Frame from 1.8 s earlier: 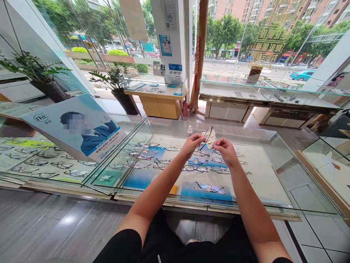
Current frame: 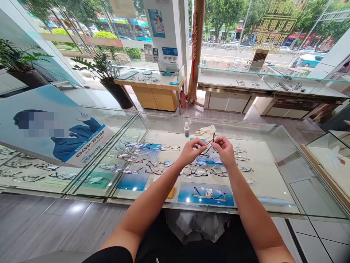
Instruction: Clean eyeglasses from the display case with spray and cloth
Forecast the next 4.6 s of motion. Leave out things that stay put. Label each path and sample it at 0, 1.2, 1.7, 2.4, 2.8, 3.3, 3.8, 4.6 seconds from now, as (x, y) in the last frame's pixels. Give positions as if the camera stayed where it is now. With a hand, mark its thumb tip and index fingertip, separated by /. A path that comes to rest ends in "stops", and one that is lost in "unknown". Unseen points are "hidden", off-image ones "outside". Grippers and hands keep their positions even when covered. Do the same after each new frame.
thin-framed eyeglasses: (209, 145) (209, 144) (206, 141) (205, 140) (206, 137) (210, 136) (214, 139) (218, 136)
left hand: (208, 147)/(205, 148) (207, 145)/(203, 147) (197, 136)/(195, 138) (196, 136)/(194, 137) (200, 139)/(198, 140) (201, 140)/(199, 141) (205, 144)/(203, 145) (199, 138)/(193, 129)
right hand: (212, 143)/(215, 143) (213, 143)/(216, 141) (218, 141)/(222, 139) (218, 140)/(220, 140) (206, 150)/(201, 139) (215, 145)/(217, 130) (202, 149)/(201, 143) (209, 145)/(207, 140)

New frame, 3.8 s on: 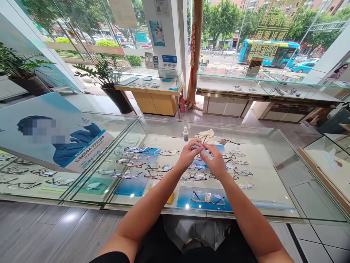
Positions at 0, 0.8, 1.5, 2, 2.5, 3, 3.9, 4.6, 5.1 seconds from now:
thin-framed eyeglasses: (212, 142) (216, 139) (222, 136) (227, 137) (220, 116) (209, 120) (221, 115) (226, 112) (226, 113)
small white spray bottle: (185, 134) (185, 134) (188, 119) (187, 99) (158, 109) (185, 112) (196, 119) (191, 113) (183, 127)
left hand: (203, 148)/(201, 149) (198, 142)/(192, 133) (192, 121)/(190, 112) (192, 105)/(196, 94) (172, 96)/(182, 129) (195, 110)/(194, 128) (204, 116)/(199, 133) (193, 121)/(190, 124) (182, 133)/(182, 130)
right hand: (201, 153)/(200, 147) (207, 148)/(205, 144) (212, 144)/(209, 141) (217, 141)/(213, 142) (216, 122)/(211, 126) (206, 125)/(202, 132) (218, 115)/(214, 120) (223, 113)/(219, 118) (224, 112)/(220, 117)

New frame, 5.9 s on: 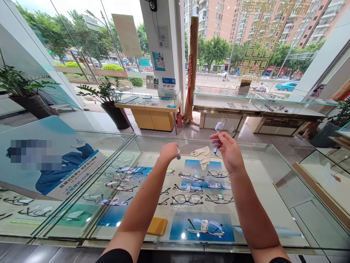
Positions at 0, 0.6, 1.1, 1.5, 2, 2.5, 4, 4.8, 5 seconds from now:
thin-framed eyeglasses: (221, 134) (224, 133) (231, 133) (233, 132) (224, 135) (218, 137) (217, 138) (211, 138) (211, 138)
small white spray bottle: (178, 153) (184, 153) (193, 154) (193, 154) hidden hidden hidden hidden hidden
beige cleaning cloth: (202, 155) (202, 155) (207, 158) (205, 155) (201, 151) (201, 154) (201, 160) (192, 162) (194, 161)
left hand: (178, 158)/(178, 151) (189, 148)/(185, 135) (214, 156)/(211, 152) unknown
right hand: (218, 134)/(215, 138) (222, 134)/(217, 137) (228, 132)/(223, 136) (230, 132)/(225, 137) (222, 136)/(217, 141) (218, 137)/(213, 142) (215, 139)/(211, 144) (212, 141)/(208, 146) (211, 141)/(207, 146)

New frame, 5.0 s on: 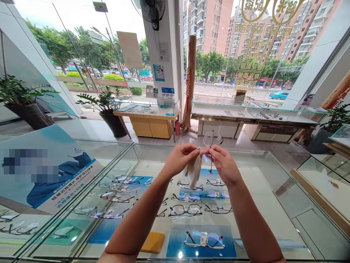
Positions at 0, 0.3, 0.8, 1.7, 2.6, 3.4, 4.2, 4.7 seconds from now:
thin-framed eyeglasses: (209, 146) (208, 147) (210, 146) (205, 149) (203, 151) (202, 152) (201, 150) (199, 152)
beige cleaning cloth: (194, 168) (198, 172) (198, 171) (197, 153) (196, 155) (207, 147) (206, 146) (203, 149)
left hand: (202, 152)/(201, 154) (201, 150)/(199, 155) (202, 156)/(202, 157) (198, 147)/(193, 152) (200, 146)/(195, 147) (198, 144)/(199, 153) (198, 146)/(201, 146) (195, 142)/(199, 152)
right hand: (210, 149)/(206, 154) (208, 150)/(204, 157) (211, 149)/(206, 155) (202, 153)/(199, 161) (198, 155)/(196, 162) (198, 155)/(196, 163) (200, 153)/(198, 160) (196, 157)/(194, 162)

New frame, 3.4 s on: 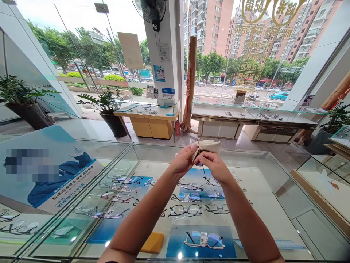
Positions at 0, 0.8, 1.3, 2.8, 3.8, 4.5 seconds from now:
thin-framed eyeglasses: (202, 152) (201, 150) (199, 152) (201, 150) (208, 144) (208, 145)
beige cleaning cloth: (207, 148) (205, 146) (203, 150) (201, 146) (205, 163) (206, 164)
left hand: (198, 144)/(199, 153) (198, 146)/(201, 146) (195, 142)/(199, 153) (192, 138)/(199, 142) (207, 152)/(209, 161) (209, 156)/(210, 159)
right hand: (198, 156)/(196, 164) (200, 153)/(198, 160) (196, 157)/(194, 163) (198, 153)/(196, 159) (208, 147)/(203, 151) (208, 147)/(202, 152)

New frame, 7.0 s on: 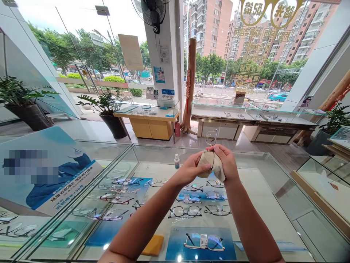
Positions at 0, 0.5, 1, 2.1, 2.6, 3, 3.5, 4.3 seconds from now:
thin-framed eyeglasses: (212, 146) (210, 146) (209, 146) (210, 146) (208, 147) (208, 157) (231, 187) (251, 229)
beige cleaning cloth: (211, 164) (206, 166) (208, 166) (207, 164) (206, 168) (206, 178) (194, 215) (210, 238)
left hand: (213, 166)/(214, 160) (208, 155)/(211, 152) (205, 152)/(210, 156) (209, 163)/(212, 159) (207, 154)/(211, 154) (209, 174)/(211, 169) (188, 214)/(189, 202) (208, 239)/(211, 238)
right hand: (214, 145)/(209, 150) (209, 148)/(204, 153) (209, 147)/(206, 152) (210, 146)/(207, 151) (207, 149)/(203, 153) (209, 159)/(207, 163) (235, 190)/(228, 189) (257, 228)/(248, 222)

